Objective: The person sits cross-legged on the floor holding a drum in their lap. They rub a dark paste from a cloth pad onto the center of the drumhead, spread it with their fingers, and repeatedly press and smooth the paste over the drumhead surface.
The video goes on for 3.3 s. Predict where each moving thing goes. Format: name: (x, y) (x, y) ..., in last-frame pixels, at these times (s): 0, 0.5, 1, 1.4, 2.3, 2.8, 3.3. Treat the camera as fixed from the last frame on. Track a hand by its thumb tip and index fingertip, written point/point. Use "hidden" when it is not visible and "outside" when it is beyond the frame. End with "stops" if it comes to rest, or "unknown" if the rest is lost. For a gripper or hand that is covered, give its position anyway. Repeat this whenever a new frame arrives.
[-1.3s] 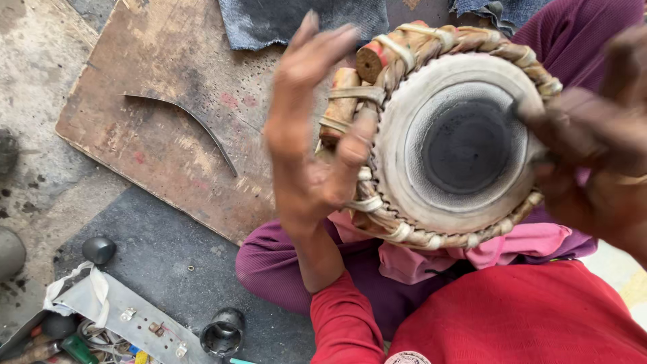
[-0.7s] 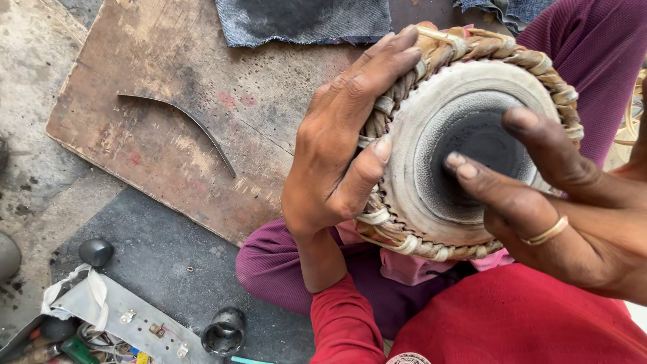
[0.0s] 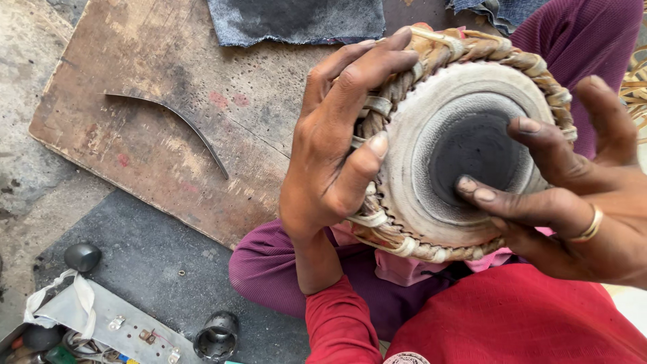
tabla drum with woven leather rim: (467, 150) (465, 155) (476, 151) (489, 152) (472, 153) (484, 153) (470, 149)
left hand: (378, 149)/(393, 66) (383, 147)/(398, 67) (396, 136)/(370, 72) (401, 160)/(401, 82) (382, 144)/(410, 100) stops
right hand: (501, 207)/(494, 192) (503, 189)/(498, 157) (525, 198)/(526, 182) (496, 204)/(490, 198) (511, 196)/(513, 182) (505, 201)/(481, 191) (508, 184)/(496, 150)

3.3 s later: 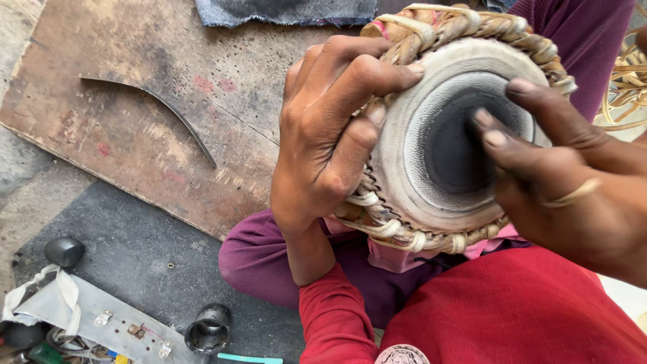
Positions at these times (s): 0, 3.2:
tabla drum with woven leather rim: (463, 135) (393, 90)
left hand: (377, 118)/(406, 75) (172, 80)/(142, 101)

